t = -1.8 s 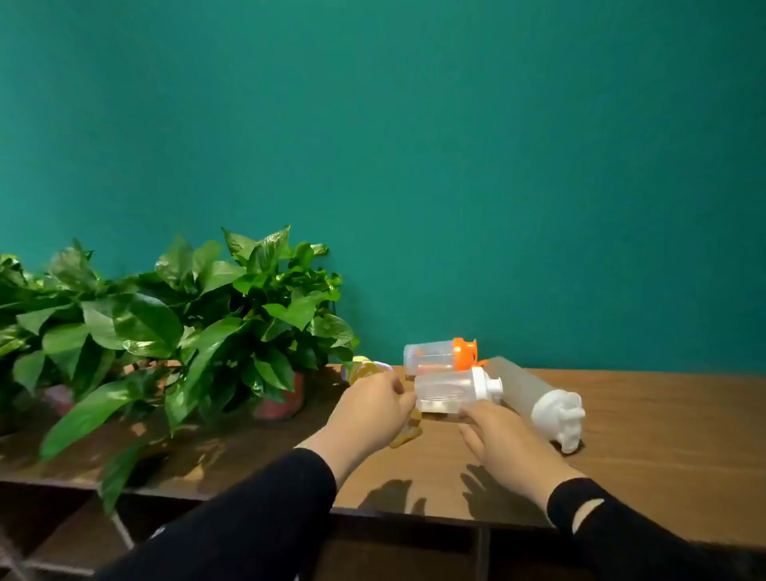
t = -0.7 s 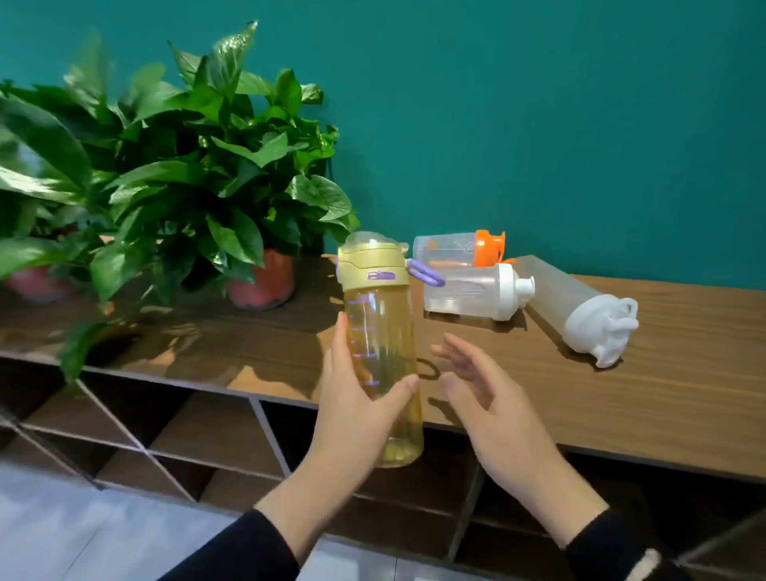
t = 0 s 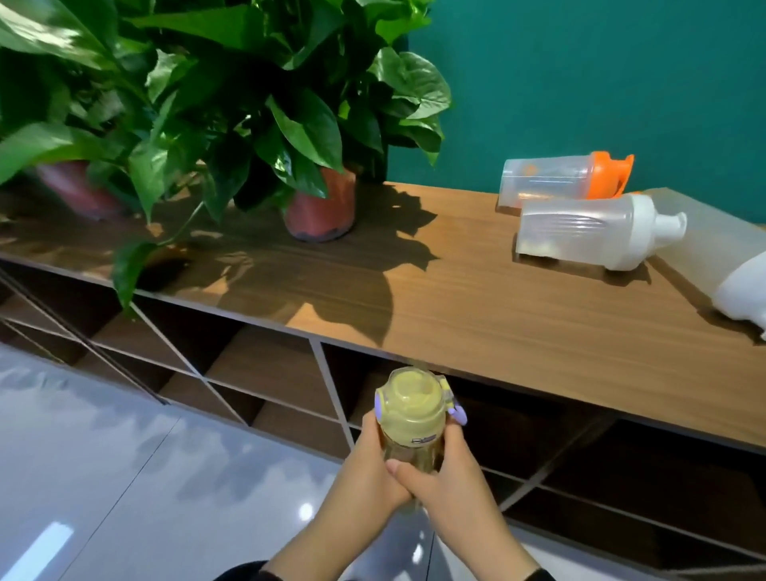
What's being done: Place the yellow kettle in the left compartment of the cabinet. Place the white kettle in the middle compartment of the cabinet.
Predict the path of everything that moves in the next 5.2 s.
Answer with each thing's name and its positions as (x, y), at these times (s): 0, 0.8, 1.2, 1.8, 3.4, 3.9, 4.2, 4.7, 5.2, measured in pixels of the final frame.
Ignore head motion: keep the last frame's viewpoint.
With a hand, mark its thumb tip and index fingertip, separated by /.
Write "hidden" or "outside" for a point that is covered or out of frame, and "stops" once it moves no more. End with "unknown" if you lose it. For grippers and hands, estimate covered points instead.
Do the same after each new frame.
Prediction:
yellow bottle with purple loop: (412, 431) (393, 390) (390, 388) hidden (394, 393) stops
small clear shaker with white lid: (596, 231) (596, 231) (596, 231) (596, 231) (479, 457) (483, 425) (483, 423) (508, 427) (508, 427)
left hand: (431, 468)/(406, 407) (396, 416)/(381, 373) (400, 416)/(375, 376) (547, 313)/(537, 273) unknown
right hand: (383, 470)/(417, 407) (387, 406)/(414, 366) (404, 415)/(416, 397) (629, 300)/(612, 278) (460, 495)/(488, 438) (478, 453)/(500, 425) (478, 446)/(496, 433) (596, 472)/(596, 513) outside

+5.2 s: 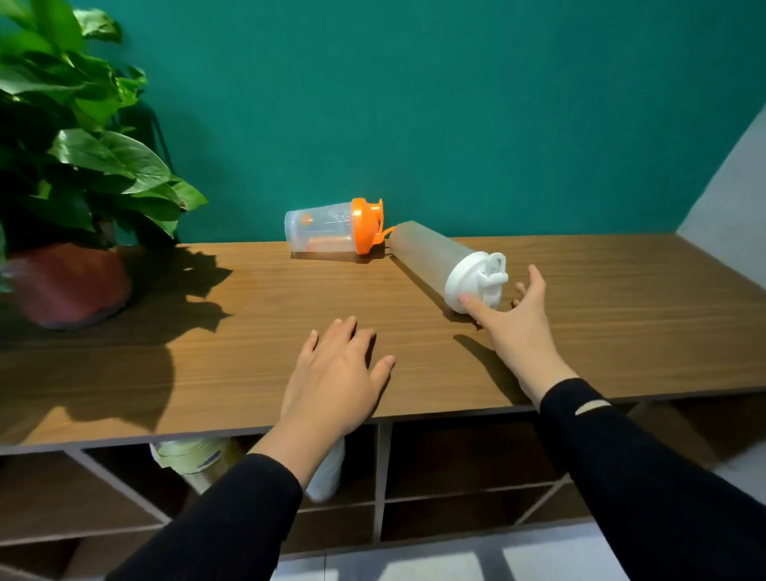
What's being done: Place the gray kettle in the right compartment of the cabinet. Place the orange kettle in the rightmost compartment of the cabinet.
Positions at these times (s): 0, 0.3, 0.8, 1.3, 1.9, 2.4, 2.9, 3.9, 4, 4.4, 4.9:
tall frosted gray shaker: (445, 265) (445, 263) (502, 485) (474, 505) (440, 448) (435, 447) stops
clear shaker with orange lid: (335, 228) (335, 228) (335, 228) (335, 228) (335, 228) (335, 228) (335, 228) (361, 230) (381, 222) (598, 414) (565, 480)
left hand: (389, 354)/(370, 325) (387, 351)/(368, 320) (460, 545)/(440, 400) (487, 561)/(464, 464) (435, 481)/(433, 476) (439, 488)/(427, 480) (399, 393)/(405, 364) (361, 263)/(342, 217) (387, 264)/(357, 205) (612, 486)/(558, 347) (567, 525)/(544, 450)
right hand: (460, 296)/(527, 259) (444, 280)/(505, 247) outside/(550, 365) (442, 555)/(470, 493) (418, 472)/(433, 444) (422, 473)/(447, 463) (442, 352)/(427, 359) (385, 309)/(401, 283) (389, 299)/(410, 268) (542, 503)/(568, 383) (539, 522)/(571, 445)

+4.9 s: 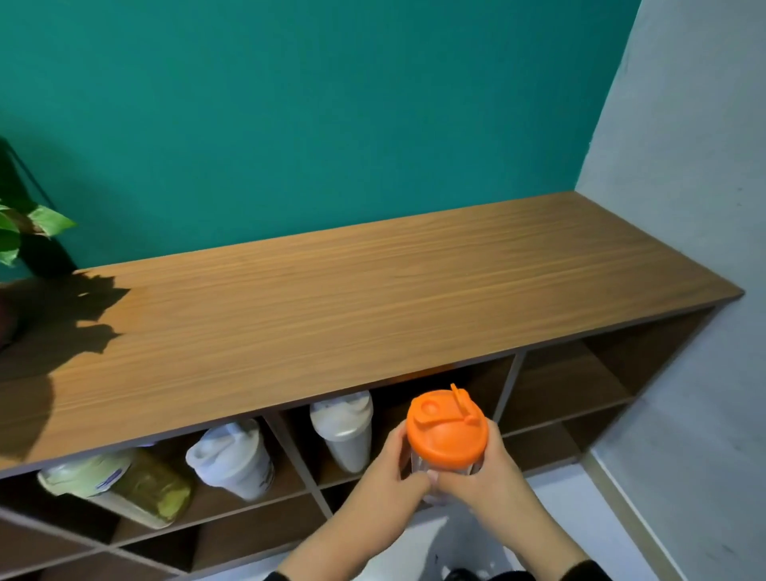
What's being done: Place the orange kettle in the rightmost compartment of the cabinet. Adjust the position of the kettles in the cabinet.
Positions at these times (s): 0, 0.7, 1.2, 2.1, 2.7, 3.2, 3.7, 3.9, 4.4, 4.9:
tall frosted gray shaker: (345, 430) (345, 430) (345, 430) (345, 430) (345, 430) (349, 426) (358, 422) stops
clear shaker with orange lid: (445, 438) (438, 412) (435, 411) (440, 406) stops
left hand: (441, 479)/(429, 414) (426, 437)/(429, 432) (421, 437)/(407, 396) (426, 438)/(426, 406) (402, 474)/(402, 462) (361, 459)/(331, 426) (358, 461)/(336, 426) (323, 515)/(330, 496) (195, 497)/(188, 478) (198, 501)/(205, 462)
right hand: (421, 481)/(460, 405) (424, 444)/(450, 417) (427, 444)/(452, 430) (451, 434)/(458, 410) (422, 462)/(413, 462) (376, 447)/(371, 404) (393, 458)/(392, 437) (360, 509)/(363, 523) (230, 504)/(254, 460) (237, 492)/(253, 467)

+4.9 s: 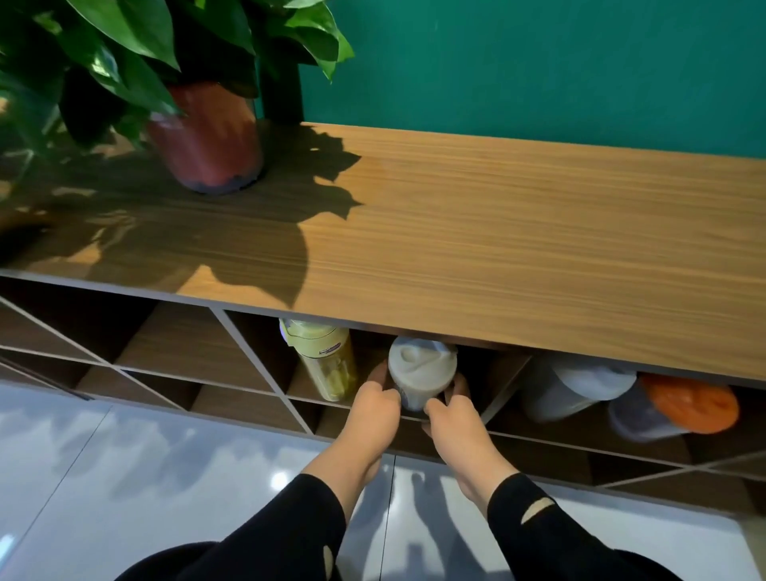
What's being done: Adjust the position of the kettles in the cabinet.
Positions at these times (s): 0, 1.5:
left hand: (397, 402)/(398, 364) (325, 382)/(304, 347)
right hand: (427, 407)/(436, 386) (329, 397)/(349, 346)

